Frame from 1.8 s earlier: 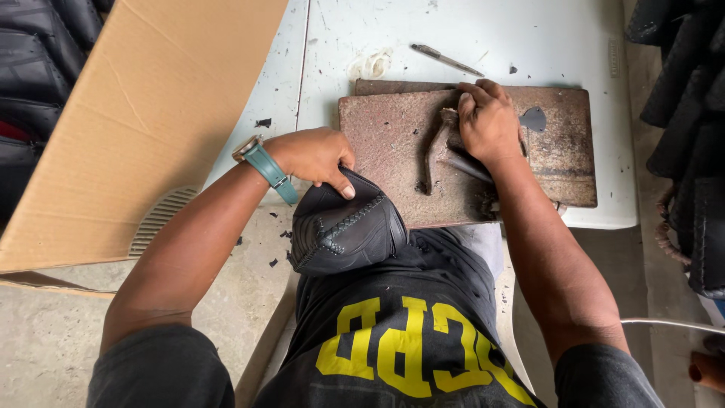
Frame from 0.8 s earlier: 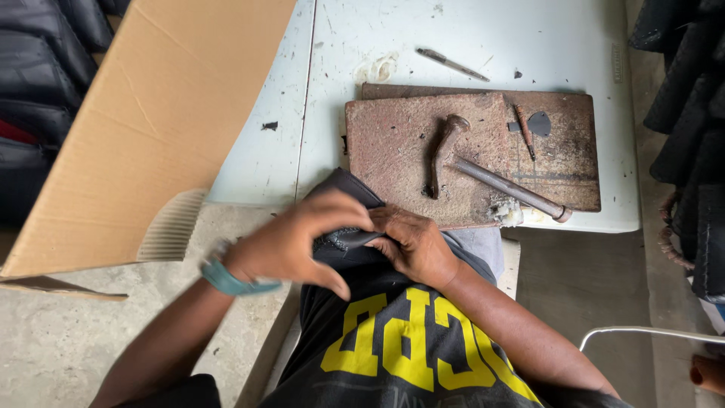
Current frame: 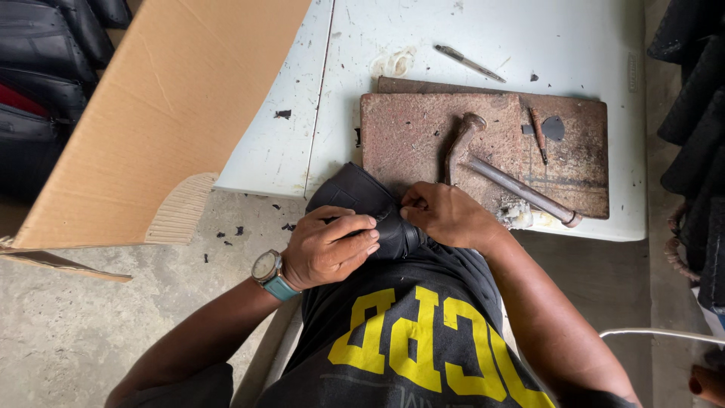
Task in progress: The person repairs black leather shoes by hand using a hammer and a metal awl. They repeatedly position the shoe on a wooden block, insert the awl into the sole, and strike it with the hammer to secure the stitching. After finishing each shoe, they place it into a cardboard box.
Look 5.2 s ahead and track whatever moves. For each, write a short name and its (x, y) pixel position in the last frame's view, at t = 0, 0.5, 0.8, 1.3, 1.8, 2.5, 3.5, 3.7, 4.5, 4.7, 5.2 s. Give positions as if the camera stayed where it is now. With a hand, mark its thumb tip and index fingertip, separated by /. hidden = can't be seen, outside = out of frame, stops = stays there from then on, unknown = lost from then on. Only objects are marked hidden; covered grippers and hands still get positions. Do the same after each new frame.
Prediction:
metal awl punch: (538, 134) (538, 134) (538, 134) (538, 134) (538, 134) (540, 128) (380, 191) (376, 188) (387, 184) (386, 179) (369, 159)
black leather pouch: (365, 212) (366, 208) (360, 206) (367, 203) (369, 221) (379, 241) (369, 237) (371, 243) (359, 244) (358, 243) (357, 237)
left hand: (376, 248)/(376, 235) (384, 253)/(378, 242) (390, 264)/(372, 254) (393, 250)/(368, 243) (388, 256)/(385, 235) (386, 221)/(405, 184) (385, 192)/(383, 188) (380, 189)/(381, 186) (395, 205)/(391, 203) (394, 190)/(396, 194) (377, 167)/(381, 174)
right hand: (403, 213)/(408, 208) (400, 226)/(414, 209) (402, 224)/(421, 203) (410, 201)/(425, 191) (411, 263)/(399, 233) (547, 139)/(549, 127) (417, 234)/(414, 207) (419, 274)/(395, 226) (414, 274)/(387, 238) (421, 277)/(394, 238) (410, 270)/(386, 211)

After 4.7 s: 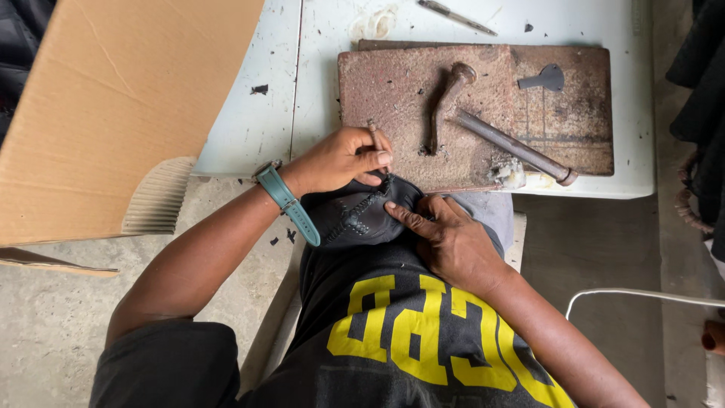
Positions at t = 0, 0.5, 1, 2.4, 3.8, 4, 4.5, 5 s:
metal hammer: (480, 128) (480, 128) (480, 128) (480, 128) (533, 76) (570, 67) (599, 92) (471, 166)
metal awl punch: (378, 146) (359, 126) (358, 181) (375, 153) (391, 171) (387, 166) (393, 184) (394, 187)
left hand: (387, 157)/(390, 162) (367, 134)/(373, 142) (367, 187)/(361, 194) (390, 171)/(382, 166) (395, 192)/(386, 186) (395, 189)/(383, 182) (398, 203)/(389, 194) (398, 205)/(402, 193)
right hand: (421, 246)/(390, 207) (409, 239)/(379, 179) (414, 233)/(376, 189) (412, 248)/(388, 211) (515, 119)/(541, 108) (538, 111)/(573, 111) (528, 150)/(527, 152) (496, 167)/(488, 152)

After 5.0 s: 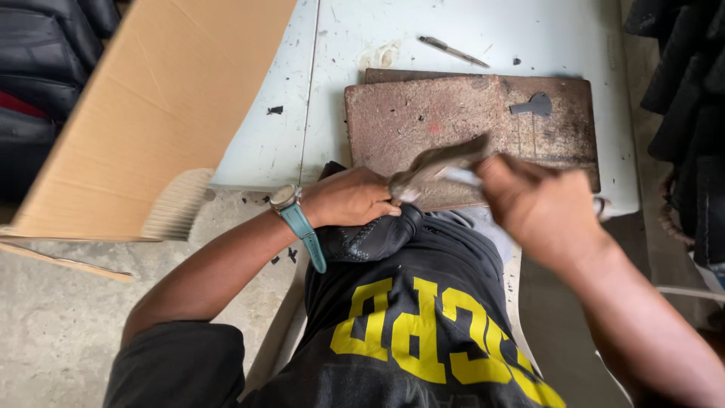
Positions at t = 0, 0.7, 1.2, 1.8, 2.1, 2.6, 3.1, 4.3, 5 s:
metal hammer: (467, 176) (490, 157) (490, 157) (490, 157) (490, 157) (490, 157) (490, 157) (687, 108) (503, 141)
metal awl punch: (395, 198) (384, 155) (367, 168) (382, 141) (353, 144) (354, 165) (365, 171) (379, 193) (368, 198)
black leather pouch: (366, 235) (361, 228) (358, 236) (347, 218) (347, 217) (349, 220) (359, 220) (362, 231) (370, 235)
left hand: (399, 215)/(403, 204) (395, 166)/(388, 166) (379, 187)/(366, 181) (385, 159)/(370, 148) (365, 157)/(363, 160) (366, 178)/(359, 177) (370, 191)/(362, 183) (381, 209)/(374, 204) (381, 209)/(384, 204)
right hand: (490, 178)/(482, 164) (414, 246)/(382, 208) (409, 254)/(381, 227) (399, 230)/(371, 204) (403, 233)/(373, 204) (402, 233)/(372, 203) (451, 208)/(435, 182) (569, 122)/(566, 105) (519, 159)/(518, 131)

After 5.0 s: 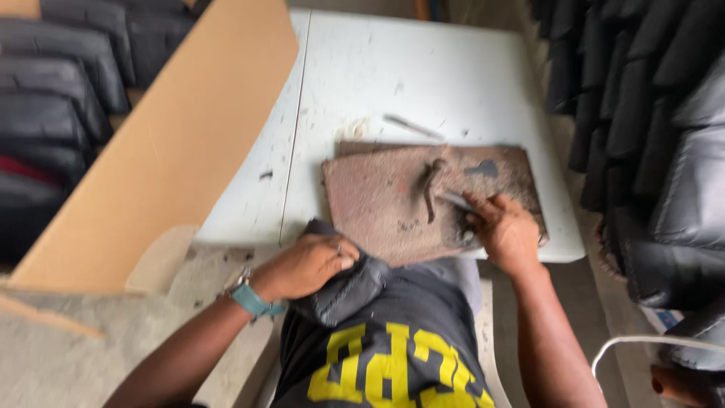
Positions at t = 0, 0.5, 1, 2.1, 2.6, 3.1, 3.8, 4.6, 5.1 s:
metal awl punch: (341, 252) (334, 258) (324, 244) (331, 127) (340, 133) (345, 132) (337, 141) stops
black leather pouch: (342, 286) (333, 290) (337, 302) (376, 279) (395, 267) (419, 256) (445, 214) (451, 154) (404, 126)
left hand: (352, 261)/(355, 257) (345, 268)/(346, 260) (339, 253)/(333, 255) (343, 138)/(326, 151) (351, 141)/(329, 149) (359, 138)/(339, 133) (374, 118)/(365, 101) (429, 179)/(419, 128) (376, 115)/(368, 91)
right hand: (471, 217)/(468, 193) (366, 282)/(359, 237) (362, 297)/(361, 263) (429, 307)/(415, 295) (435, 299)/(431, 290) (445, 298)/(443, 296) (506, 211)/(496, 210) (511, 168)/(493, 154) (501, 208)/(511, 151)

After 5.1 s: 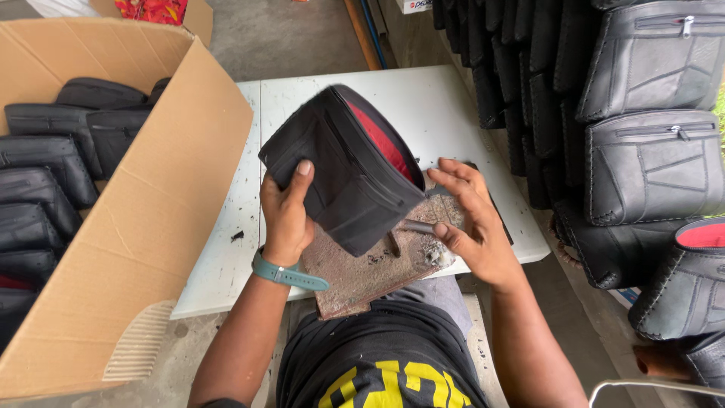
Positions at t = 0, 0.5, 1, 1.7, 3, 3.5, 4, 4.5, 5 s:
black leather pouch: (342, 170) (366, 195) (341, 188) (251, 174) hidden (97, 174) stops
black leather pouch: (685, 283) (685, 283) (685, 283) (685, 283) (685, 283) (613, 263) (536, 240) (360, 315) (338, 288)
left hand: (310, 166)/(302, 147) (328, 177)/(352, 174) (319, 214)/(299, 182) (188, 191)/(149, 148) unknown
right hand: (434, 228)/(431, 176) (403, 218)/(413, 165) (369, 227)/(395, 172) (376, 221)/(390, 172) (540, 233)/(551, 221) unknown

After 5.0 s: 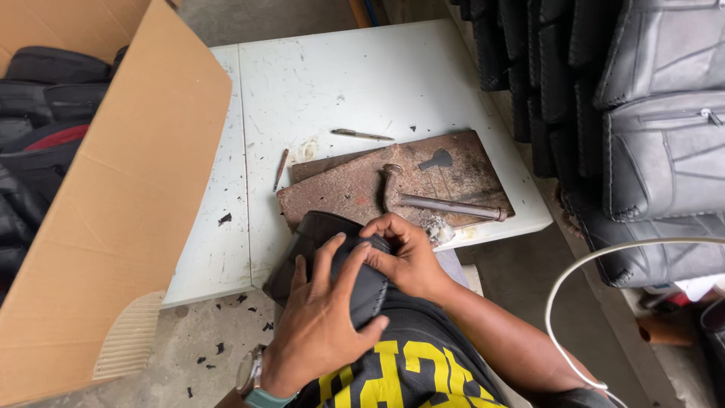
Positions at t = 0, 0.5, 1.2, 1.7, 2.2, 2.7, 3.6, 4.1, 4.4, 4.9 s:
black leather pouch: (334, 270) (324, 262) (325, 284) (340, 248) (323, 234) (345, 207) (352, 187) (365, 189) (365, 191) (227, 188)
small black leather tab: (438, 159) (438, 159) (438, 159) (438, 159) (446, 159) (442, 166) (432, 185) (356, 222) (354, 222) (214, 200)
left hand: (384, 325)/(360, 238) (345, 307)/(313, 221) (264, 192)/(251, 187) (346, 233)/(315, 183) (361, 295)/(361, 245) (343, 233)/(317, 184) (327, 210)/(322, 228) (314, 211)/(328, 208) (347, 233)/(357, 211) (211, 207)/(207, 186)
right hand: (363, 255)/(365, 236) (353, 282)/(347, 251) (372, 297)/(362, 269) (386, 256)/(387, 230) (440, 171)/(438, 144) (381, 216)/(377, 218) (424, 192)/(437, 182) (363, 232)/(370, 218) (365, 232)/(384, 212) (310, 167)/(304, 164)

